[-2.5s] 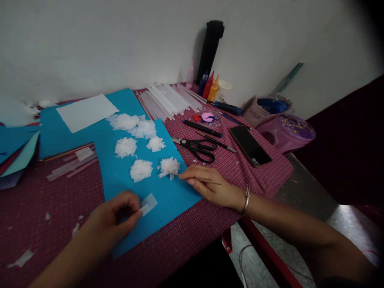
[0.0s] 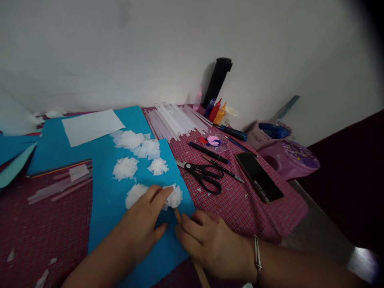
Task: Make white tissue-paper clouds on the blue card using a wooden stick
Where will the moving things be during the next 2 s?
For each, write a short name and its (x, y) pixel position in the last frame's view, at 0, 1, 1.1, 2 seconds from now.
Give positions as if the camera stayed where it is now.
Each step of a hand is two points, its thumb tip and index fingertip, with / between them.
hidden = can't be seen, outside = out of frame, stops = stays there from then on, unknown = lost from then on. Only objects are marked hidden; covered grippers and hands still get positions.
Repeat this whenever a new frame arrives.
wooden stick: (188, 244) (195, 232) (193, 236) (217, 195)
left hand: (160, 220)/(174, 190) (129, 265)/(149, 249) (127, 263)/(148, 244) (162, 204)/(160, 206)
right hand: (186, 244)/(177, 233) (197, 242)/(182, 236) (190, 243)/(177, 235) (215, 192)/(203, 194)

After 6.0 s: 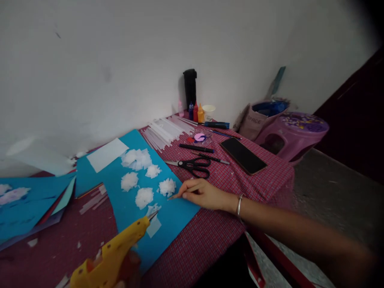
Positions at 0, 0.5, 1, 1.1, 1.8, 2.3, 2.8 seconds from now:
wooden stick: (181, 194) (184, 187) (183, 185) (183, 185) (183, 186) stops
yellow hot glue gun: hidden (135, 236) (150, 209) (150, 209) (145, 212) (147, 210) (142, 214)

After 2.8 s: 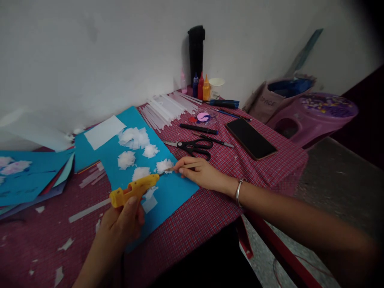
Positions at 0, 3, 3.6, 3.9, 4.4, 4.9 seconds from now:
wooden stick: (179, 170) (184, 166) (175, 170) (183, 163) (189, 166) (185, 172)
white tissue piece: (151, 192) (151, 192) (128, 190) (161, 189) (168, 173) (167, 174)
left hand: (136, 193)/(141, 221) (112, 205)/(112, 204) (126, 186)/(123, 189) (157, 182)/(156, 187) (163, 171)/(163, 175) (163, 171)/(164, 175)
right hand: (180, 170)/(175, 173) (183, 166)/(180, 173) (175, 172)/(174, 177) (176, 163)/(175, 168) (183, 166)/(183, 175) (181, 173)/(179, 181)

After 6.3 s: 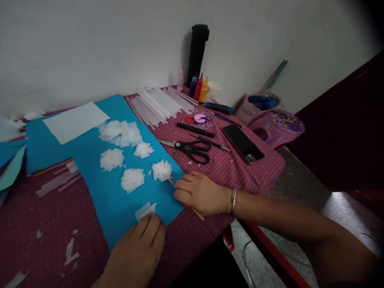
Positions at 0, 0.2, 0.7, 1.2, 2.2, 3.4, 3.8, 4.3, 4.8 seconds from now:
wooden stick: (185, 198) (185, 189) (199, 182) (207, 172) (200, 193) (201, 188) (202, 189) (206, 188) (218, 192)
blue card with tissue clouds: (139, 193) (139, 193) (143, 196) (152, 193) (150, 199) stops
crumpled white tissue scrap: (145, 210) (145, 208) (136, 213) (128, 218) hidden hidden hidden hidden hidden
left hand: (151, 236)/(160, 229) (154, 235)/(161, 230) (135, 216)/(138, 216) (116, 218)/(121, 203) unknown
right hand: (179, 203)/(179, 197) (183, 200)/(178, 197) (201, 181)/(191, 186) (212, 159)/(199, 173) (199, 196)/(195, 201) (199, 189)/(196, 195) (200, 191)/(196, 196) (207, 185)/(199, 189) (221, 190)/(211, 194)

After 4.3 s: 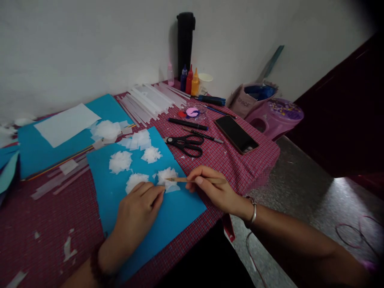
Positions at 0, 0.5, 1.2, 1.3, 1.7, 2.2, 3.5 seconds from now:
wooden stick: (195, 180) (207, 183) (206, 179) (204, 184) (202, 198) (189, 205) (191, 204)
crumpled white tissue scrap: hidden hidden hidden hidden (149, 207) (163, 205) hidden
left hand: (161, 191)/(164, 191) (159, 197)/(166, 188) (166, 195)/(161, 194) (170, 195)/(166, 192) (146, 209)/(149, 197) (162, 208)/(163, 191) (160, 188)/(154, 179)
right hand: (196, 177)/(189, 182) (209, 181)/(201, 185) (214, 170)/(202, 179) (212, 175)/(199, 183) (209, 196)/(196, 198) (188, 212)/(179, 209) (190, 212)/(182, 206)

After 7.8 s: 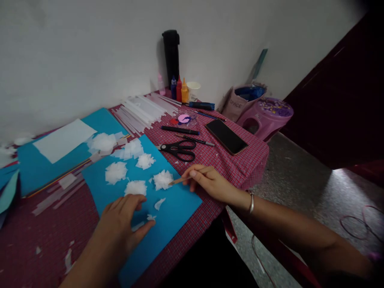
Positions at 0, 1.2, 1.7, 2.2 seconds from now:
wooden stick: (189, 177) (174, 220) (185, 197) (170, 243)
left hand: (150, 217)/(146, 201) (140, 282)/(137, 279) (157, 204)/(160, 208) (148, 270)/(152, 279)
right hand: (190, 172)/(184, 181) (166, 240)/(167, 245) (175, 219)/(175, 209) outside/(163, 274)

